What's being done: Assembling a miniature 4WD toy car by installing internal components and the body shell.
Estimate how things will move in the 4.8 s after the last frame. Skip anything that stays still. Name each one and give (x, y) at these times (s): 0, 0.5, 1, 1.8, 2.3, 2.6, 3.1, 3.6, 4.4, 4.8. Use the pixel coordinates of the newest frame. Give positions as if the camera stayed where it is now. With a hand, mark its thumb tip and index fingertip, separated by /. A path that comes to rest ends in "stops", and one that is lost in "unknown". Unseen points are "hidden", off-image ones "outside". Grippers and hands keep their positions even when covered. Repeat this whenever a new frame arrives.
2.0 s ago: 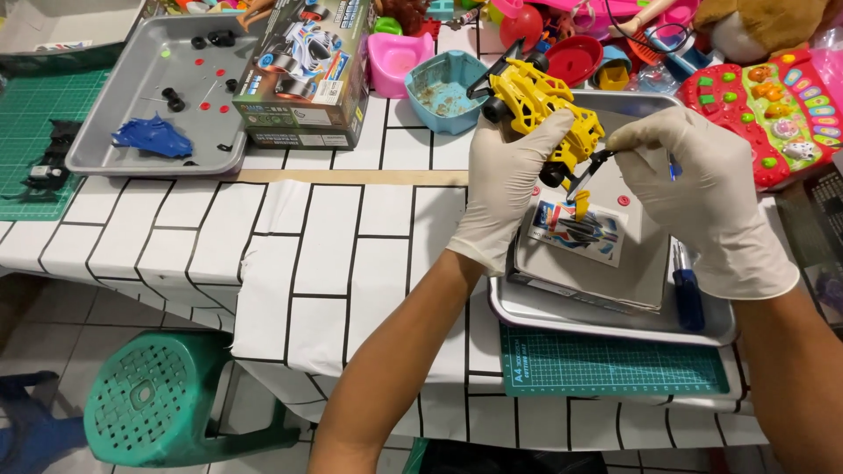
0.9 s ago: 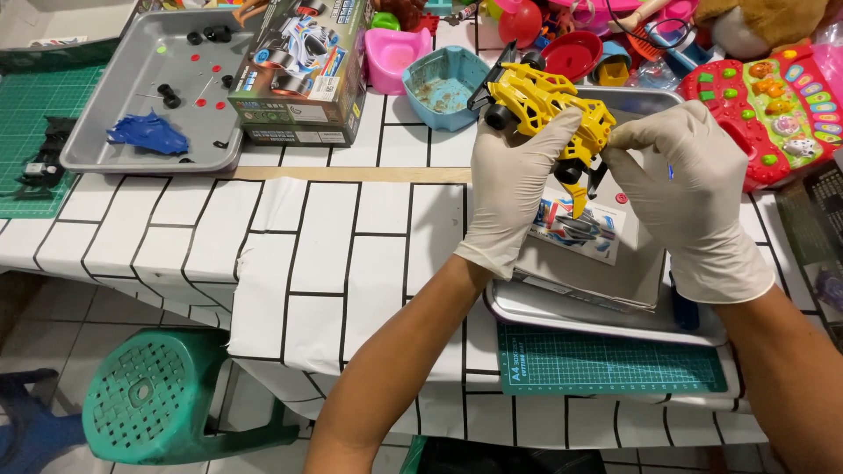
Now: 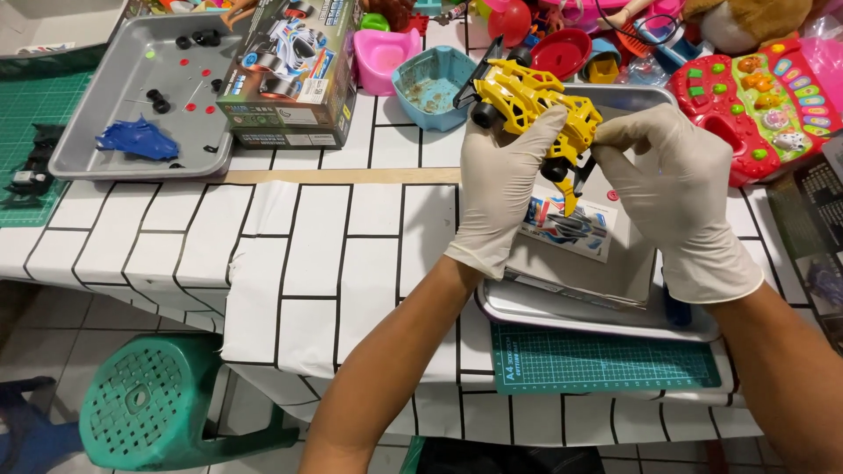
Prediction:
left hand: (558, 112)/(528, 84) (557, 113)/(531, 87) (558, 114)/(531, 86) (556, 116)/(532, 82) (553, 114)/(532, 87) (549, 116)/(526, 92) (549, 112)/(526, 92) (553, 115)/(527, 85) (559, 115)/(543, 94) (559, 115)/(540, 89)
right hand: (600, 133)/(604, 133) (601, 139)/(611, 141) (605, 133)/(609, 138) (609, 123)/(622, 122) (590, 134)/(616, 118) (578, 140)/(610, 120) (591, 140)/(611, 117) (577, 150)/(597, 130) stops

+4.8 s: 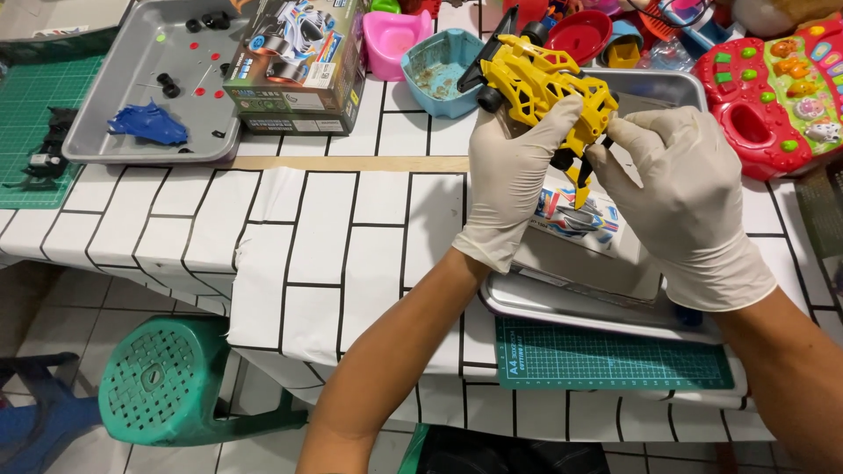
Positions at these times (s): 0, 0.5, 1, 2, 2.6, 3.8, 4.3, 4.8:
yellow toy car: (549, 90) (553, 90) (548, 88) (532, 78) (570, 81) (581, 82) (588, 89) (581, 95)
black bumper piece: (591, 155) (590, 163) (585, 162) (570, 136) (578, 165) hidden hidden hidden
yellow front wing piece: (582, 191) (582, 191) (582, 191) (616, 142) (599, 134) (600, 153) (614, 145) (634, 127)
left hand: (575, 104)/(556, 75) (579, 109)/(554, 79) (570, 104)/(542, 71) (551, 83)/(532, 60) (594, 107)/(579, 78) (602, 120)/(587, 78) (612, 137)/(579, 78) (616, 127)/(576, 59)
right hand: (596, 135)/(613, 120) (592, 142)/(622, 124) (591, 141)/(626, 123) (626, 144)/(609, 127) (606, 153)/(615, 137) (619, 154)/(639, 129) (622, 146)/(647, 118) (637, 127)/(669, 98)

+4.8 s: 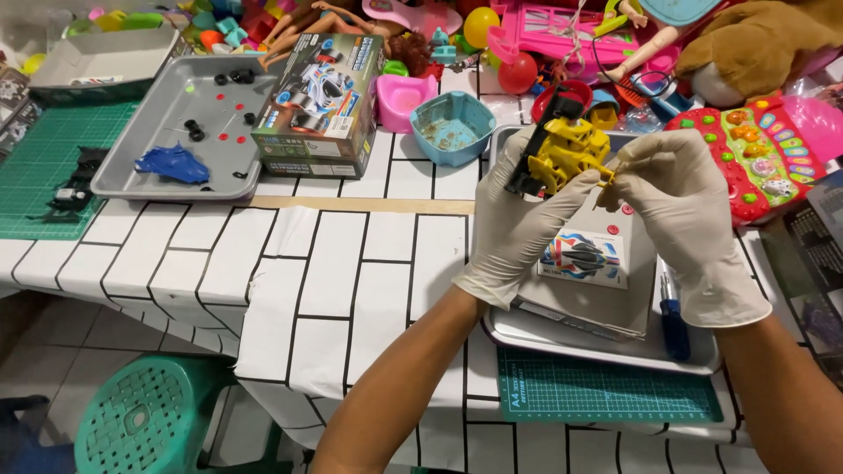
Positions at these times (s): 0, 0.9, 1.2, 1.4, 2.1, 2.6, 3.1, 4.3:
yellow toy car: (564, 151) (559, 154) (559, 153) (557, 153) (561, 154) (547, 149) (558, 144) (529, 138)
black bumper piece: hidden hidden hidden hidden hidden (578, 194) hidden (555, 202)
yellow front wing piece: (607, 178) (601, 178) (600, 175) (600, 176) (604, 176) (601, 162) (596, 188) (569, 179)
red guide roller: (627, 209) (627, 209) (627, 209) (627, 209) (627, 209) (627, 209) hidden (602, 173)
left hand: (593, 178)/(559, 124) (592, 172)/(562, 146) (592, 174)/(565, 146) (587, 180)/(538, 126) (594, 175)/(562, 143) (580, 169)/(553, 138) (588, 170)/(570, 143) (544, 146)/(526, 125)
right hand: (612, 178)/(636, 156) (607, 186)/(618, 165) (605, 185)/(616, 167) (605, 186)/(614, 169) (604, 187)/(615, 170) (624, 160)/(635, 150) (592, 193)/(608, 164) (607, 181)/(604, 171)

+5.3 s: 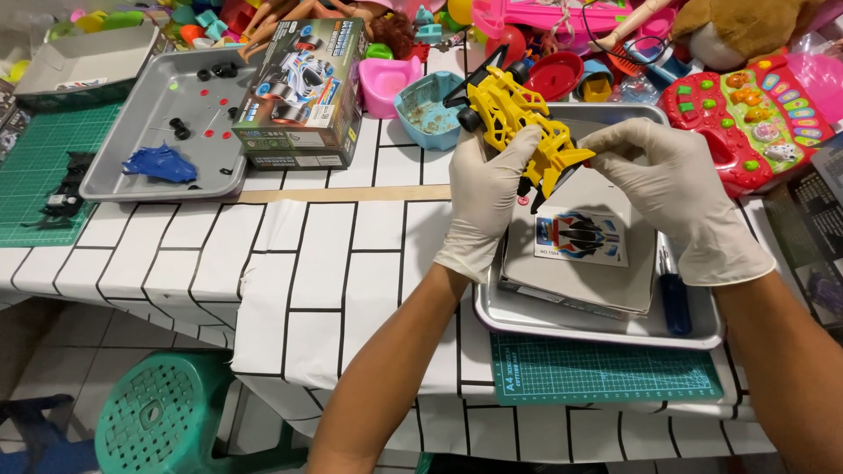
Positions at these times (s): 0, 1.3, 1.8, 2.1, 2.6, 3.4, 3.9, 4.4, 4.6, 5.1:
yellow toy car: (519, 125) (522, 121) (513, 116) (517, 117) (521, 116) (521, 116) (492, 108) (516, 121) (527, 128) (545, 142)
black bumper piece: (552, 188) (564, 166) (556, 161) (560, 161) (563, 161) (550, 154) (542, 150) (552, 177) (560, 185) (564, 209)
yellow front wing piece: (560, 166) (569, 142) (561, 134) (565, 134) (571, 130) (573, 132) (543, 121) (555, 151) (564, 162) (573, 183)
red guide roller: hidden (591, 135) (582, 129) (585, 130) (590, 126) (594, 125) (563, 113) (579, 158) (588, 171) (600, 201)
red guide roller: hidden hidden (573, 202) (573, 201) (559, 181) (546, 187) (504, 179) (479, 200) (495, 207) (525, 218)
left hand: (533, 130)/(518, 109) (529, 124)/(506, 96) (517, 118)/(508, 102) (520, 119)/(509, 106) (525, 121)/(514, 109) (526, 122)/(518, 114) (495, 111)/(494, 122) (520, 116)/(521, 111) (533, 124)/(537, 118) (552, 138)/(557, 136)
right hand: (589, 159)/(585, 147) (611, 172)/(606, 164) (592, 210)/(583, 199) (583, 208)/(568, 209) (573, 197)/(572, 171) (563, 201)/(557, 176) (586, 187)/(592, 180) (549, 165)/(542, 182) (543, 187)/(537, 151) (576, 169)/(583, 156)

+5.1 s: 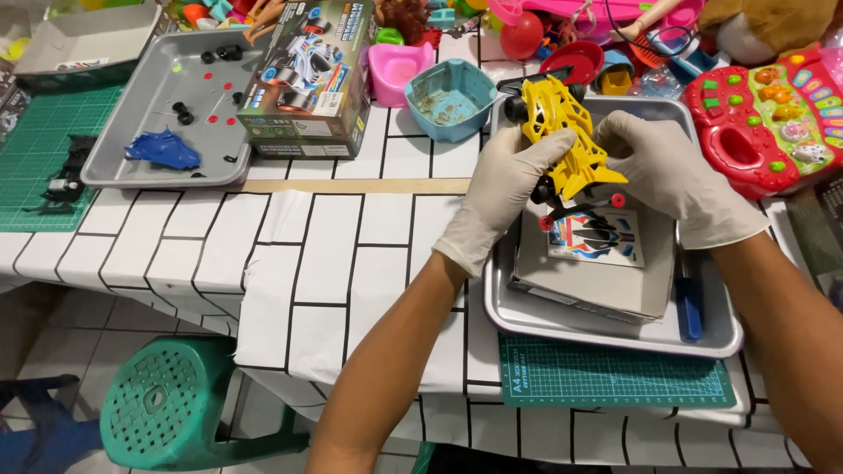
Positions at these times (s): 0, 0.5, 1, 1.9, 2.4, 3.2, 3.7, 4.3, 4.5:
yellow toy car: (562, 137) (551, 131) (561, 143) (566, 163) (573, 172) (576, 173) (574, 174) (569, 168) (550, 144)
black bumper piece: (580, 208) (571, 198) (570, 212) (564, 230) (559, 242) (555, 242) (553, 242) (551, 237) (546, 216)
yellow front wing piece: (590, 180) (578, 172) (579, 188) (575, 208) (574, 221) (571, 222) (568, 224) (565, 217) (556, 191)
red guide roller: (618, 200) (607, 189) (607, 209) (601, 236) (594, 253) (591, 256) (590, 255) (591, 249) (588, 220)
red guide roller: (545, 222) (537, 215) (532, 224) (525, 235) (522, 240) (516, 239) (515, 240) (512, 236) (505, 222)
red guide roller: hidden hidden hidden hidden (626, 116) hidden hidden (616, 110) (584, 78)
left hand: (570, 133)/(575, 131) (556, 124)/(557, 122) (565, 132)/(572, 132) (578, 149)/(566, 129) (582, 159)/(585, 147) (583, 157)/(589, 146) (581, 158)/(585, 146) (574, 151)/(578, 144) (548, 126)/(556, 110)
right hand: (591, 165)/(599, 151) (610, 177)/(589, 150) (587, 151)/(565, 157) (594, 180)/(584, 170) (613, 127)/(618, 100) (613, 132)/(617, 106) (612, 131)/(613, 107) (614, 133)/(616, 83) (612, 146)/(599, 124)

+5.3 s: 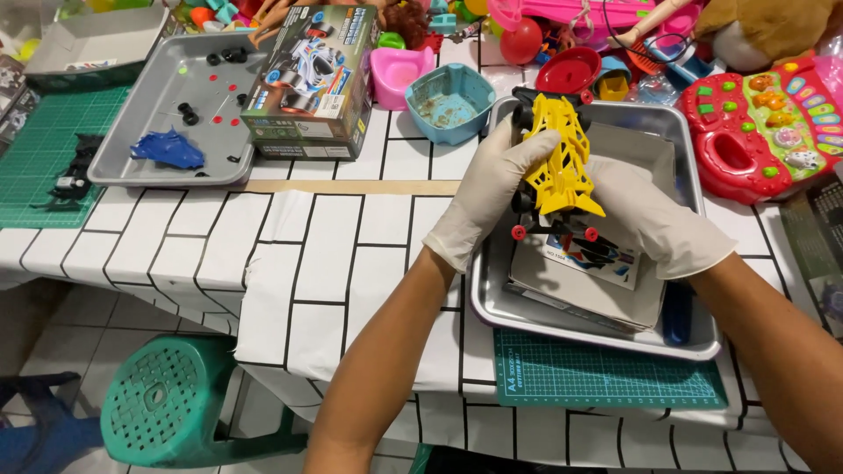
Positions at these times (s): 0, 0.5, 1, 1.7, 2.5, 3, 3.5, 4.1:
yellow toy car: (558, 155) (593, 202) (585, 236) (585, 237) (596, 187) (606, 215) (591, 212) (585, 212)
black bumper piece: (555, 229) (570, 270) (538, 289) (537, 291) (579, 252) (581, 264) (571, 259) (559, 257)
yellow front wing piece: (570, 204) (592, 245) (567, 269) (566, 272) (590, 230) (598, 241) (584, 236) (574, 238)
red guide roller: (591, 234) (609, 288) (566, 317) (566, 319) (617, 262) (609, 282) (604, 276) (587, 274)
red guide roller: (519, 233) (532, 260) (508, 265) (507, 266) (541, 246) (551, 248) (539, 248) hidden
red guide roller: hidden hidden (598, 157) (596, 160) (572, 113) (594, 155) (575, 157) hidden
red guide roller: (586, 97) (636, 156) (646, 207) (649, 211) (650, 127) (648, 187) (636, 179) (627, 179)
left hand: (558, 133)/(552, 109) (598, 178)/(601, 158) (599, 210)/(614, 176) (598, 214)/(608, 166) (599, 171)/(598, 164) (599, 191)/(586, 212) (600, 198)/(572, 192) (590, 174)/(564, 191)
right hand: (575, 160)/(557, 167) (658, 105)/(661, 105) (604, 162)/(594, 144) (602, 161)/(587, 144) (665, 105)/(661, 84) (665, 114)/(674, 90) (638, 146)/(635, 142) (650, 142)/(633, 143)

